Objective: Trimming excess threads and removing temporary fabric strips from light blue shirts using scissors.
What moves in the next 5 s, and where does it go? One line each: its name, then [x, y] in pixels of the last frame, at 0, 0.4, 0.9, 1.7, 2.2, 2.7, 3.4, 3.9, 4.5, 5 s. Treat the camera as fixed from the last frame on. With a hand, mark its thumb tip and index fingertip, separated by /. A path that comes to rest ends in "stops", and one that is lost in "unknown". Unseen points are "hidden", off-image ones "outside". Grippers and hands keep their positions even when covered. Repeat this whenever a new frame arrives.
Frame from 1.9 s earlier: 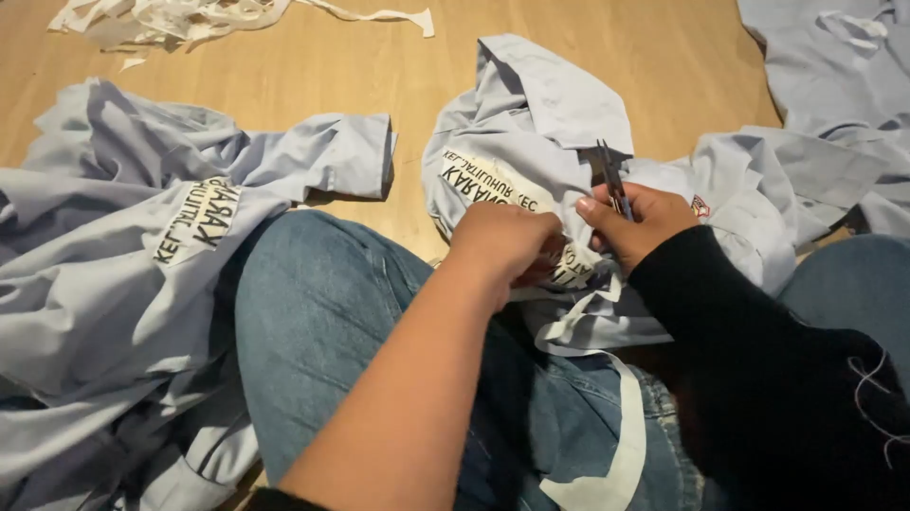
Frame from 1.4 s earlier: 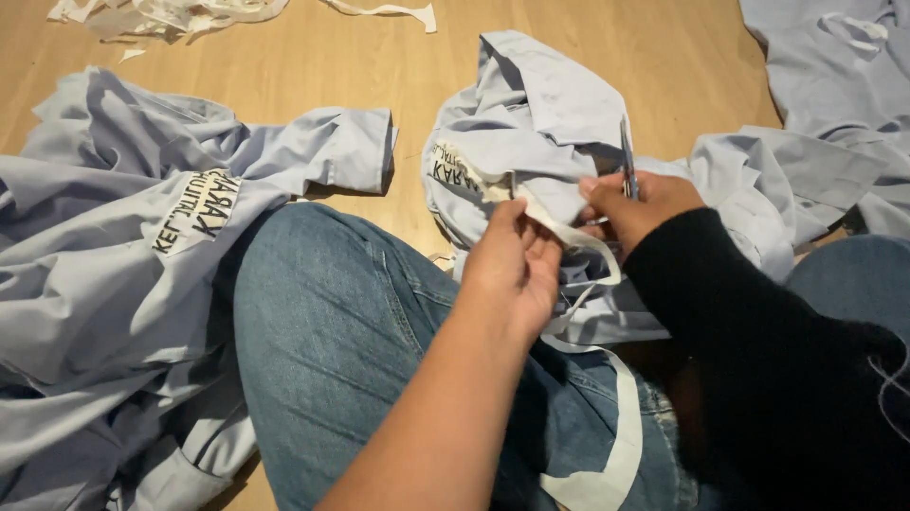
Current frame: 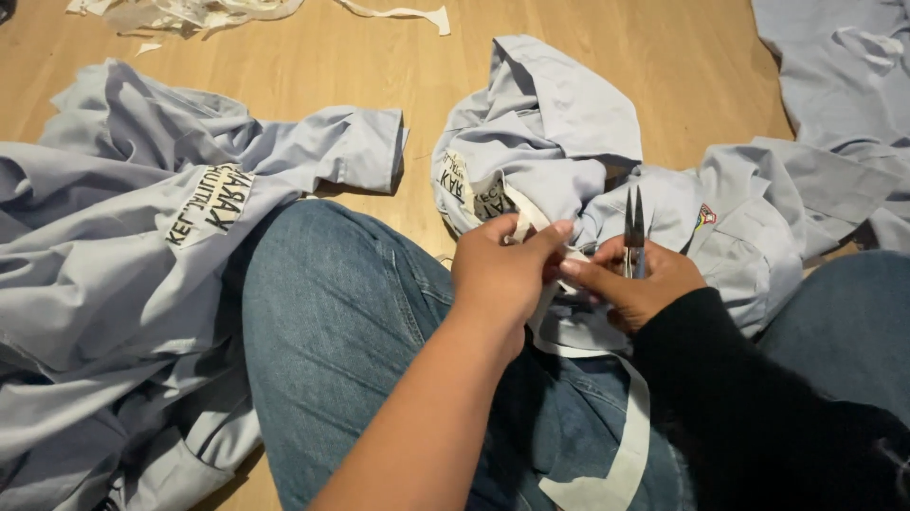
black thread snips: [634, 237] [625, 280] [629, 287] [591, 280] [600, 291] [594, 297] [591, 298] [592, 297] [582, 296] [578, 295]
long white fabric strip: [583, 351] [640, 354] [649, 345] [632, 355] [637, 352] [615, 357] [602, 357] [609, 356] [597, 357] [579, 357]
left hand: [562, 224]/[550, 228] [569, 236]/[544, 230] [556, 256]/[540, 231] [558, 266]/[535, 236] [562, 272]/[544, 238] [559, 277]/[544, 241] [548, 255]/[545, 251] [547, 254]/[541, 252] [542, 260]/[539, 259] [541, 261]/[535, 257]
right hand: [570, 265]/[603, 261] [629, 228]/[607, 311] [614, 253]/[626, 326] [579, 246]/[590, 311] [584, 257]/[605, 322] [575, 261]/[598, 332] [580, 260]/[594, 336] [582, 263]/[604, 337] [574, 265]/[592, 337] [569, 260]/[581, 335]

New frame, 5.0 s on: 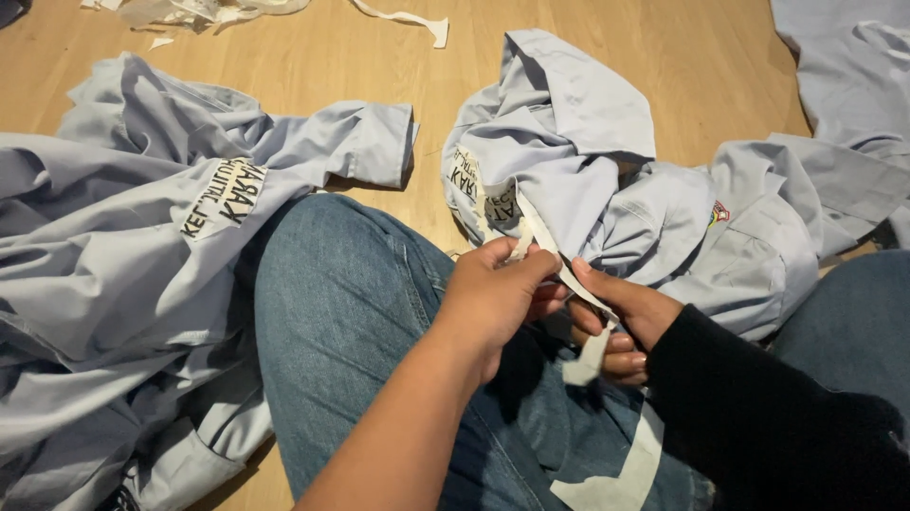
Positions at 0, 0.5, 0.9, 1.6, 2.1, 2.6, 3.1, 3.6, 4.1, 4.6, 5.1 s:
black thread snips: [590, 292] [584, 289] [580, 291] [580, 290] [581, 288] [580, 285] [584, 284] [585, 287] [580, 283] [580, 284] [616, 240]
long white fabric strip: [591, 355] [579, 349] [576, 348] [576, 336] [584, 346] [584, 348] [596, 348] [590, 357] [579, 364] [590, 378] [577, 389]
left hand: [554, 257]/[548, 253] [551, 258]/[550, 256] [547, 258]/[544, 257] [547, 256]/[550, 255] [551, 261]/[553, 262] [548, 241]/[546, 246] [537, 247]/[540, 244] [541, 248]/[546, 246] [544, 259]/[547, 258] [549, 260]/[552, 261] [545, 272]/[549, 280]
right hand: [581, 258]/[592, 333] [572, 252]/[580, 329] [569, 252]/[580, 331] [568, 246]/[576, 325] [566, 244]/[579, 322] [563, 238]/[587, 315] [568, 236]/[580, 309] [566, 240]/[592, 314] [563, 238]/[585, 311] [557, 245]/[584, 312] [607, 188]/[603, 275]

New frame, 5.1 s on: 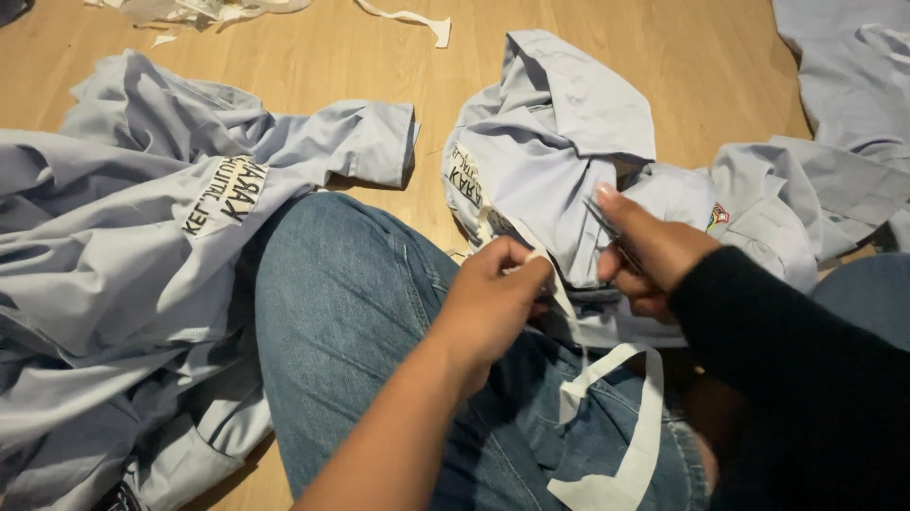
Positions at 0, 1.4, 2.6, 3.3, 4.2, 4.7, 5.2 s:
black thread snips: [616, 238] [584, 277] [555, 268] [551, 270] [552, 267] [585, 262] [568, 246]
long white fabric strip: [576, 386] [549, 383] [531, 376] [532, 382] [542, 387] [539, 395] [533, 380]
left hand: [545, 270]/[548, 278] [530, 245]/[519, 220] [526, 264]/[499, 226] [534, 270]/[503, 232] [526, 268]/[497, 240] [491, 199]/[448, 209] [480, 178]/[480, 179]
right hand: [607, 187]/[602, 274] [594, 250]/[575, 317] [550, 248]/[552, 297] [546, 254]/[551, 295] [542, 253]/[561, 294] [583, 244]/[601, 295] [567, 231]/[568, 281]

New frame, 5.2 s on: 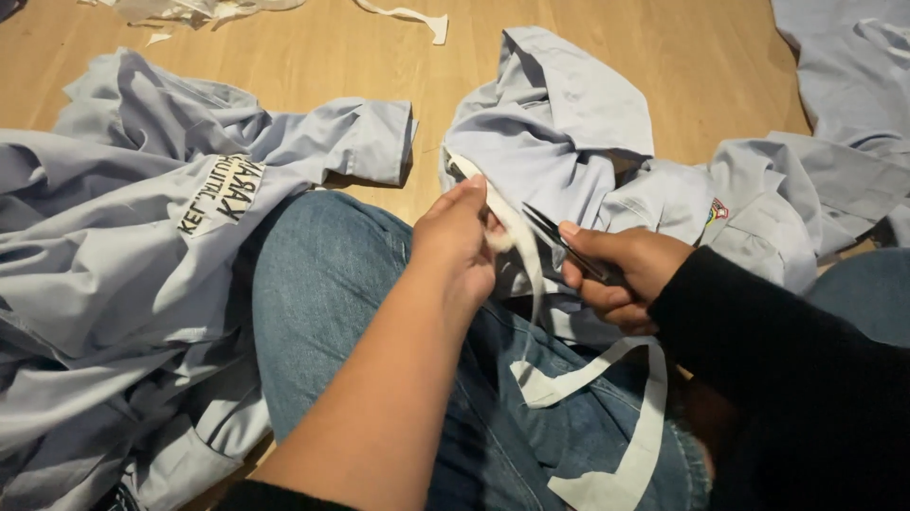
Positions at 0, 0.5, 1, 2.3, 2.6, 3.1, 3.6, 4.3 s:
black thread snips: [566, 246] [569, 253] [541, 249] [529, 253] stops
left hand: [477, 178]/[477, 179] [501, 209]/[482, 174] [501, 224]/[483, 187] [500, 236]/[476, 198] [497, 239]/[477, 201] [495, 242]/[477, 205] [498, 245]/[482, 206] [499, 249]/[483, 209]
right hand: [565, 231]/[566, 281] [571, 231]/[572, 285] [536, 224]/[528, 277] [520, 225]/[532, 279] [521, 230]/[536, 282] [513, 224]/[529, 279] [517, 226]/[530, 278] [520, 227]/[529, 280]

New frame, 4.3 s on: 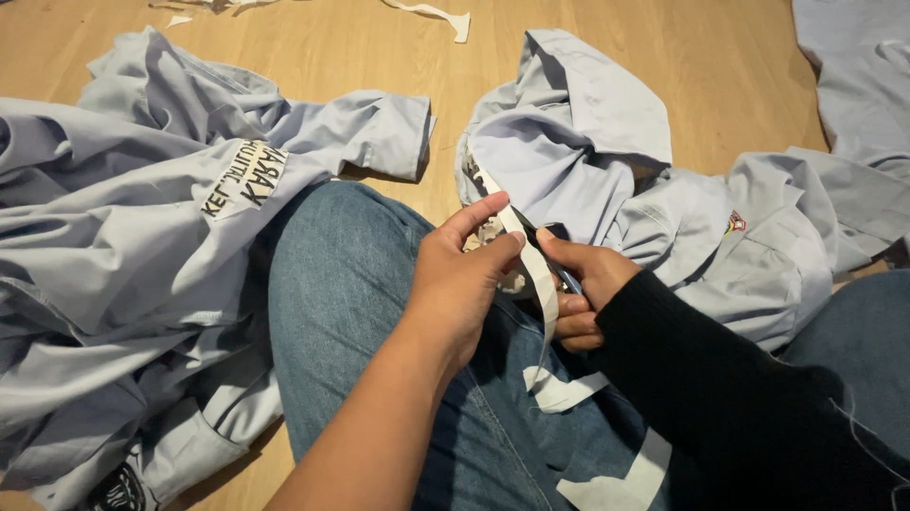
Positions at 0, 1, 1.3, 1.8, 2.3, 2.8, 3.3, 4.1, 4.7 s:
left hand: [520, 248]/[504, 207] [516, 250]/[497, 207] [517, 249]/[498, 206] [503, 216]/[503, 216] [498, 221]/[502, 219] [500, 228]/[506, 222] [507, 226]/[518, 222] [496, 224]/[502, 225] [514, 219]/[518, 222]

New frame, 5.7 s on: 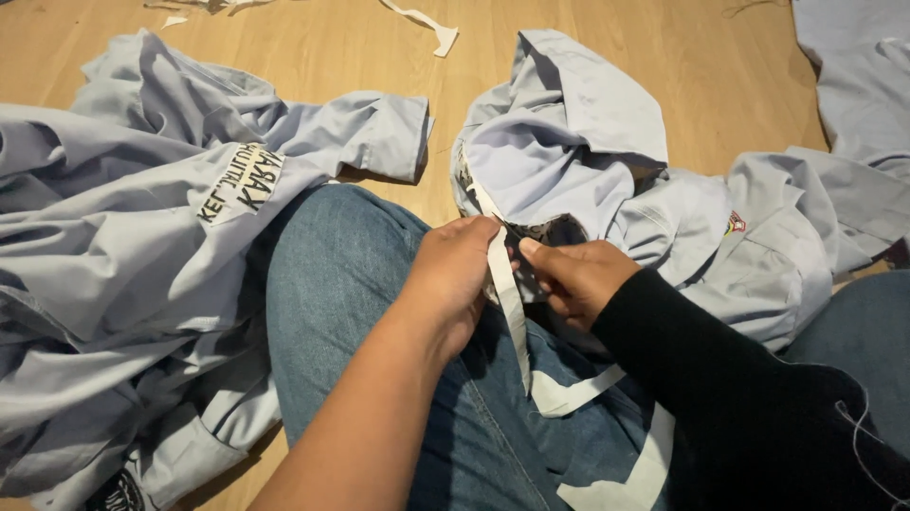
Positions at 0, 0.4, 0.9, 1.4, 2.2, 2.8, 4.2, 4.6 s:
left hand: [498, 223]/[506, 230] [498, 218]/[501, 222] [503, 224]/[507, 225] [497, 214]/[505, 219] [485, 220]/[496, 221] [493, 219]/[499, 220] [480, 213]/[487, 212] [477, 221]/[489, 220]
right hand: [523, 247]/[540, 291] [546, 221]/[545, 272] [534, 218]/[532, 272] [524, 215]/[544, 277] [529, 229]/[534, 278] [515, 218]/[526, 272] stops

